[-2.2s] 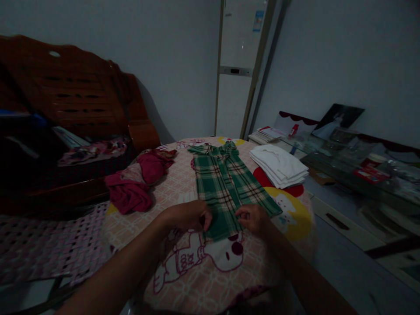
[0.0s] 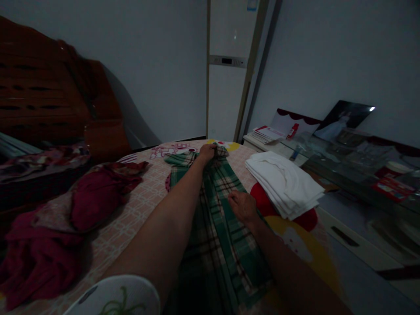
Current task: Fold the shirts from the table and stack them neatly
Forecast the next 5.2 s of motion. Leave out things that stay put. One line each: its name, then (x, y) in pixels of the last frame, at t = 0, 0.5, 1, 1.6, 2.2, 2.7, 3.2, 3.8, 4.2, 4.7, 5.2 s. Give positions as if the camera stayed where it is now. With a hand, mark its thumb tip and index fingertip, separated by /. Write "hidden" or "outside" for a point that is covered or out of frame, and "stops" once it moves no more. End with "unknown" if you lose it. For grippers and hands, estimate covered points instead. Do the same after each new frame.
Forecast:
green plaid shirt: (217, 210) (218, 213) (210, 219) (216, 221) (212, 216) (205, 196) (204, 186) (205, 218) (211, 245) (212, 240) (205, 238)
left hand: (211, 151)/(215, 147) (231, 171)/(232, 166) (200, 174)/(205, 168) (202, 210)/(207, 207) (221, 312)/(223, 300) (186, 226)/(208, 228) (196, 233)/(201, 221) (169, 273)/(194, 286) (188, 281)/(201, 277) (161, 176)/(165, 175) (164, 173)/(167, 177)
right hand: (230, 198)/(229, 199) (229, 199)/(229, 200) (231, 196)/(229, 198) (246, 218)/(239, 213) (271, 268)/(250, 255) (251, 204)/(241, 201) (238, 207)/(228, 203) (247, 253)/(242, 256) (243, 288)/(237, 282) (211, 194)/(208, 199) (188, 200)/(186, 200)

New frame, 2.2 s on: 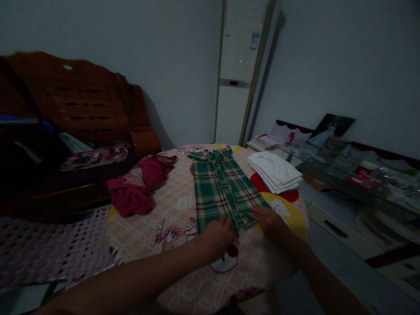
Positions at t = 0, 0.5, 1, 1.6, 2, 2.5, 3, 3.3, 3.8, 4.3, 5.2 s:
green plaid shirt: (222, 188) (219, 174) (217, 170) (219, 185) (223, 199) (222, 208) (217, 205) stops
left hand: (228, 238)/(229, 235) (208, 187)/(221, 191) (212, 198)/(215, 193) (199, 210)/(213, 219) (210, 213)/(217, 215) (187, 165)/(188, 165) (189, 162)/(191, 166) (191, 168)/(193, 164) (193, 167)/(195, 164) stops
right hand: (262, 222)/(248, 216) (249, 182)/(242, 181) (240, 186)/(233, 185) (245, 209)/(242, 211) (242, 220)/(238, 221) (222, 176)/(220, 179) (205, 180)/(204, 180) (217, 166)/(217, 168) (227, 165)/(226, 166) (225, 168)/(227, 171) (224, 170)/(226, 173)

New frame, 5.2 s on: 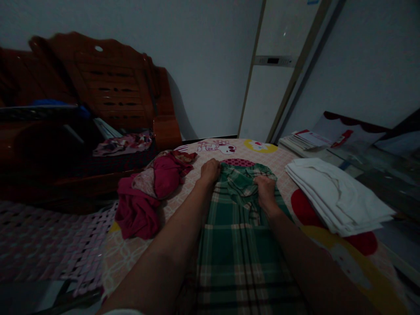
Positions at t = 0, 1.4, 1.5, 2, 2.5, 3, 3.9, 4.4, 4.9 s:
left hand: (218, 168)/(219, 168) (216, 169)/(219, 169) (216, 166)/(219, 166) (216, 158)/(220, 156) (217, 163)/(218, 158) (225, 166)/(220, 167) (213, 165)/(214, 163) (236, 176)/(240, 176) (240, 179)/(246, 175)
right hand: (256, 180)/(259, 185) (255, 180)/(258, 185) (255, 181)/(258, 185) (256, 180)/(258, 185) (257, 178)/(257, 182) (262, 177)/(260, 181) (254, 177)/(253, 172) (260, 179)/(255, 178) (256, 182)/(252, 180)

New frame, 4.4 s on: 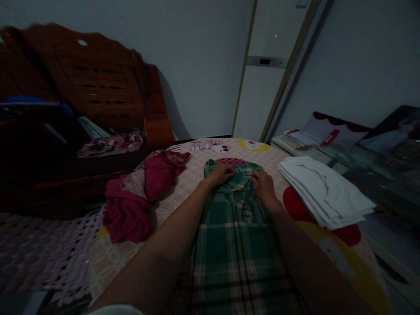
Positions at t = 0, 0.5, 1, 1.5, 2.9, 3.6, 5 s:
left hand: (230, 175)/(234, 175) (234, 178)/(239, 174) (232, 179)/(238, 171) (232, 178)/(237, 171) (232, 174)/(237, 172) (227, 169)/(228, 166) (234, 181)/(239, 169)
right hand: (253, 178)/(248, 177) (250, 180)/(246, 179) (250, 179)/(244, 171) (264, 176)/(258, 172) (244, 180)/(241, 177) (235, 199)/(241, 196) (242, 204)/(253, 208)

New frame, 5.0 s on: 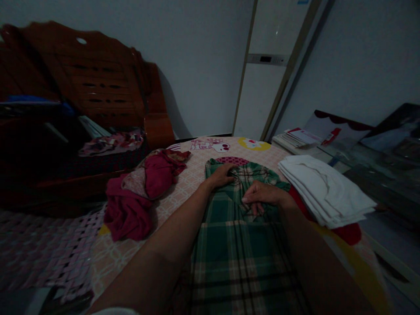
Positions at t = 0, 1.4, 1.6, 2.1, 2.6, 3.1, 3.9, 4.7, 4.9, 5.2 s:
left hand: (234, 180)/(239, 167) (225, 171)/(235, 159) (229, 170)/(236, 160) (237, 183)/(243, 175) (238, 182)/(243, 173) (238, 181)/(242, 172) (253, 177)/(257, 174) (240, 175)/(243, 170) stops
right hand: (243, 202)/(253, 206) (241, 201)/(248, 204) (241, 201)/(248, 204) (242, 195)/(246, 200) (241, 199)/(238, 203) (251, 183)/(251, 188) (285, 184)/(288, 183) (271, 163)/(268, 163) (284, 162)/(280, 161) (280, 166)/(276, 165)

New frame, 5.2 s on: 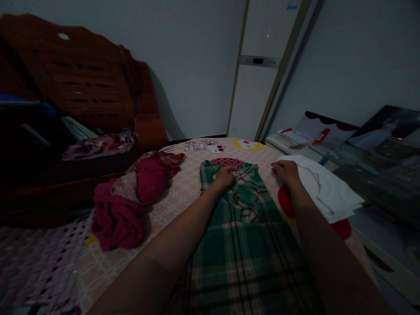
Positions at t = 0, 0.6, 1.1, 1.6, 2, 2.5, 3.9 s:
left hand: (234, 177)/(238, 171) (234, 176)/(239, 168) (234, 176)/(239, 168) (232, 175)/(233, 169) (231, 176)/(232, 169) (231, 177)/(233, 170) (227, 174)/(227, 169)
right hand: (274, 166)/(270, 165) (260, 163)/(255, 161) (259, 162)/(254, 160) (262, 166)/(257, 164) (259, 162)/(261, 164) (257, 166)/(256, 165) (259, 202)/(264, 206)

